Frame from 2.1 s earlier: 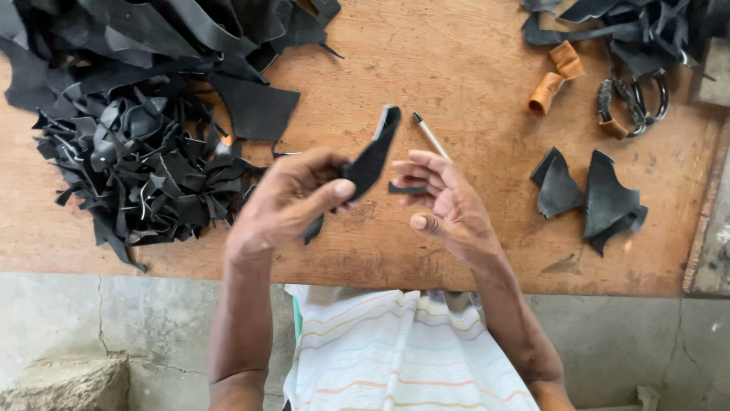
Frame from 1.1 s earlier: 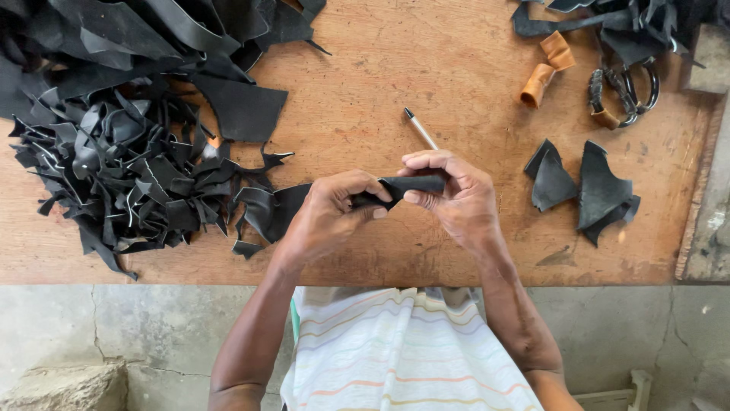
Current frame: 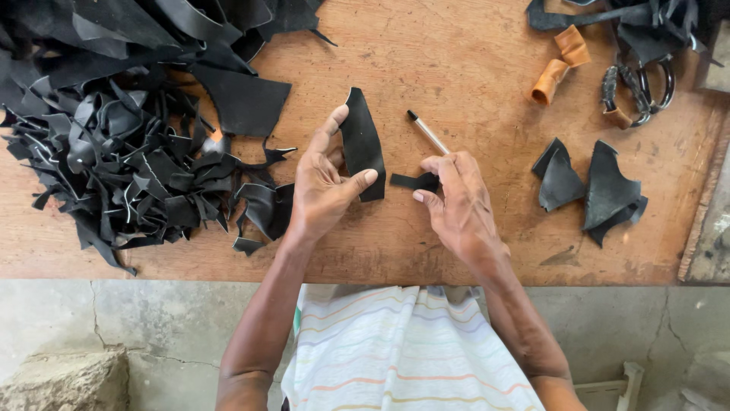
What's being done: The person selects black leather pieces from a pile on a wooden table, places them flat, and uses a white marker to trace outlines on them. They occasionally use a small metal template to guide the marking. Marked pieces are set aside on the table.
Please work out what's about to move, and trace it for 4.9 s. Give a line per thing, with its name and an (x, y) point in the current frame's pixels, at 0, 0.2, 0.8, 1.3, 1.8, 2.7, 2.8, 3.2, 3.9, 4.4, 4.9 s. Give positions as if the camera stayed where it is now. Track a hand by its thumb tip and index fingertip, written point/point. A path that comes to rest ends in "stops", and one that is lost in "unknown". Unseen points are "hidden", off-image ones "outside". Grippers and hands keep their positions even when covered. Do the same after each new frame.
long black leather piece: (362, 145) (369, 146) (391, 169) (410, 177) (405, 173) (401, 177) stops
small dark rounded template: (420, 182) (425, 185) (434, 193) (442, 182) (509, 167) (435, 178) (434, 178) (431, 176) (432, 176) (408, 178) (390, 179)
left hand: (375, 174)/(342, 109) (380, 176)/(353, 108) (361, 144)/(347, 144) (387, 205)/(406, 168) (442, 236)/(422, 176) (376, 221)/(391, 193) (374, 221)/(390, 193) (379, 211)/(380, 192) (370, 216)/(371, 198) (368, 218)/(372, 197) (367, 210)/(372, 192)
right hand: (414, 196)/(423, 167) (419, 195)/(431, 178) (424, 199)/(422, 193) (439, 191)/(445, 176) (510, 161)/(528, 147) (433, 180)/(445, 171) (433, 180)/(443, 170) (431, 178)/(442, 171) (433, 178)/(444, 172) (406, 181)/(420, 173) (391, 180)/(406, 166)

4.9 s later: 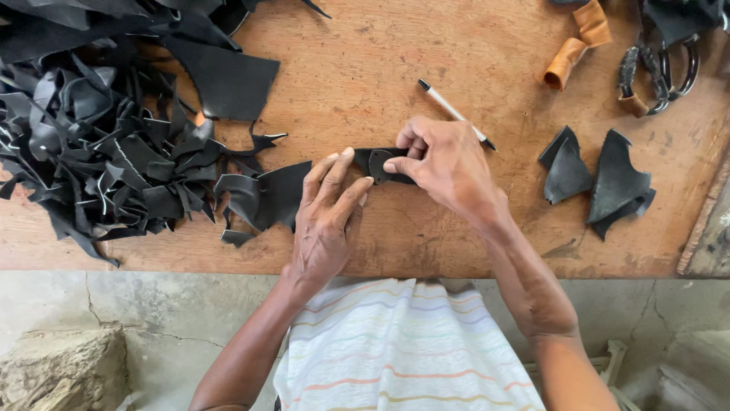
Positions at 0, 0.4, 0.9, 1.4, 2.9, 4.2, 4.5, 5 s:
long black leather piece: (397, 166) (407, 190) stops
left hand: (363, 197)/(368, 179) (369, 188)/(368, 153) (367, 188)/(362, 146) (367, 198)/(376, 176) (355, 184)/(374, 164) (372, 189)/(370, 162) stops
right hand: (388, 166)/(405, 151) (391, 175)/(413, 168) (388, 174)/(414, 165) (393, 175)/(415, 168) (411, 186)/(393, 170) (409, 188)/(393, 171) (409, 187)/(394, 170) (416, 183)/(393, 169)

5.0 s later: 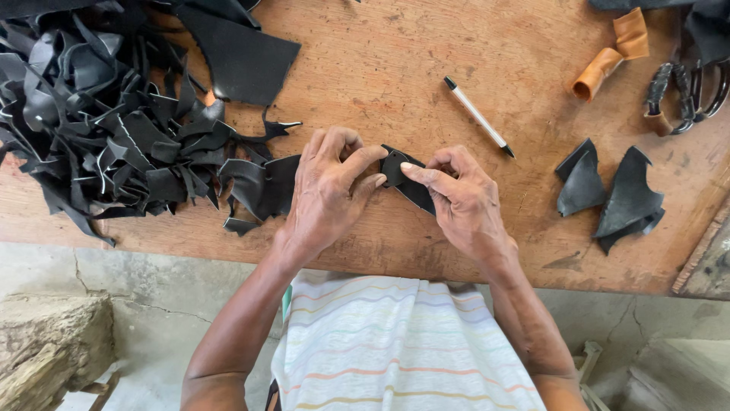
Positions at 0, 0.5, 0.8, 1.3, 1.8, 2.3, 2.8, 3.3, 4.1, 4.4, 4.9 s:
white marker pen with black ends: (479, 116) (479, 116) (479, 116) (479, 116) (479, 116) (479, 116) (479, 116) (479, 116) (487, 104) (511, 144) (451, 141)
left hand: (382, 185)/(382, 154) (373, 186)/(380, 151) (377, 188)/(381, 151) (378, 189)/(383, 152) (378, 190)/(383, 153) (379, 190)/(385, 158) (377, 194)/(390, 168) (396, 220)/(414, 173) (417, 220)/(422, 173) (427, 214)/(428, 170) (431, 218)/(433, 175)
right hand: (424, 181)/(403, 165) (421, 184)/(403, 166) (412, 187)/(405, 170) (398, 185)/(404, 169) (397, 185)/(405, 173) (399, 185)/(404, 169) (421, 179)/(406, 162) (433, 181)/(431, 152) (494, 134)/(500, 110) (466, 145)/(480, 135) (425, 145)/(419, 131)

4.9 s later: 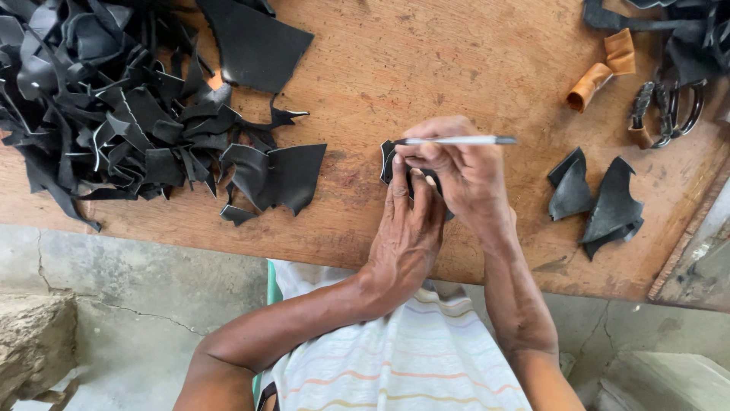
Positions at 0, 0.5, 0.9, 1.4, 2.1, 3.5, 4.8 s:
white marker pen with black ends: (454, 140) (455, 155) (445, 162) (431, 176) (440, 165) (432, 151) (418, 165)
left hand: (424, 220)/(428, 178) (426, 223)/(431, 177) (431, 222)/(435, 176) (431, 244)/(440, 201) (432, 238)/(440, 197) (437, 237)/(452, 193) (436, 240)/(448, 199)
right hand: (426, 145)/(420, 132) (424, 154)/(423, 148) (418, 158)/(419, 147) (409, 182)/(406, 170) (411, 173)/(412, 164) (409, 156)/(408, 148) (405, 172)/(398, 164)

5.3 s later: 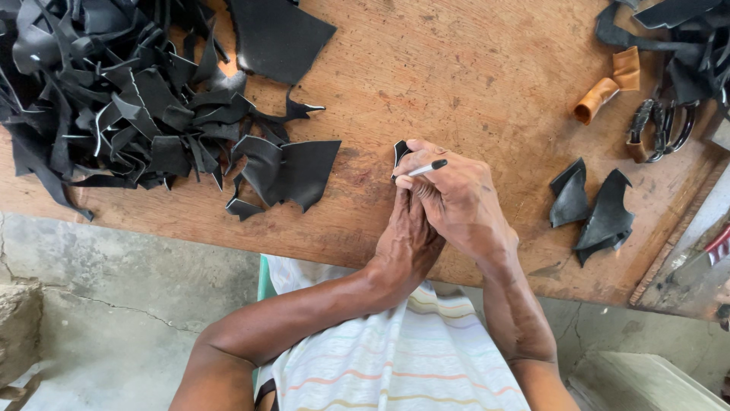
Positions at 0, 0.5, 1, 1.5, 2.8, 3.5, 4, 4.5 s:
white marker pen with black ends: (420, 170) (424, 163) (452, 148) (453, 156) (454, 176) (471, 183) (451, 175) (489, 161)
left hand: (431, 241)/(440, 203) (428, 239)/(441, 200) (414, 233)/(437, 188) (408, 227)/(431, 190) (398, 227)/(421, 183) stops
right hand: (404, 181)/(404, 173) (409, 173)/(407, 166) (423, 147)/(423, 142) (427, 153)/(426, 148) (430, 173)/(429, 164) (446, 179)/(446, 171) (428, 171)/(430, 162) (455, 158)/(447, 151)

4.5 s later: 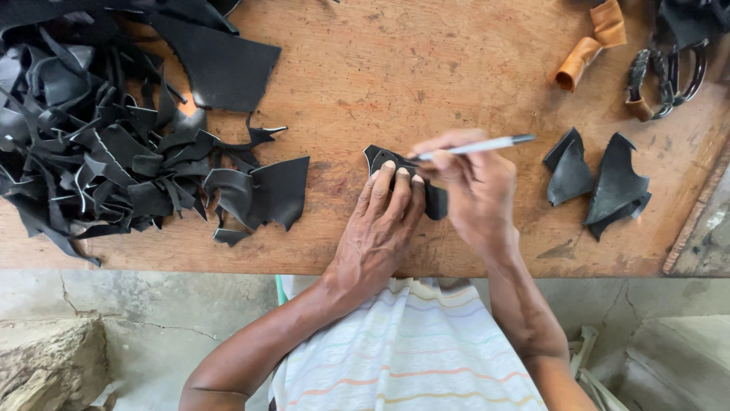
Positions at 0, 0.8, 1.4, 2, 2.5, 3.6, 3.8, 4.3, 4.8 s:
white marker pen with black ends: (473, 147) (513, 201) (468, 182) (465, 183) (463, 189) (440, 187) (434, 190) (419, 197) (423, 196)
left hand: (399, 227)/(417, 179) (387, 224)/(409, 176) (371, 206)/(411, 172) (370, 198)/(412, 172) (369, 186)/(408, 170) (372, 177)/(404, 157) (372, 173)/(404, 155) (385, 179)/(404, 152) (389, 179)/(404, 155)
right hand: (437, 151)/(429, 144) (476, 200)/(471, 191) (436, 178)/(439, 171) (438, 174)/(438, 167) (435, 183)/(438, 178) (409, 180)/(414, 173) (407, 183)/(410, 174) (388, 193)/(388, 181) (391, 192)/(391, 181)

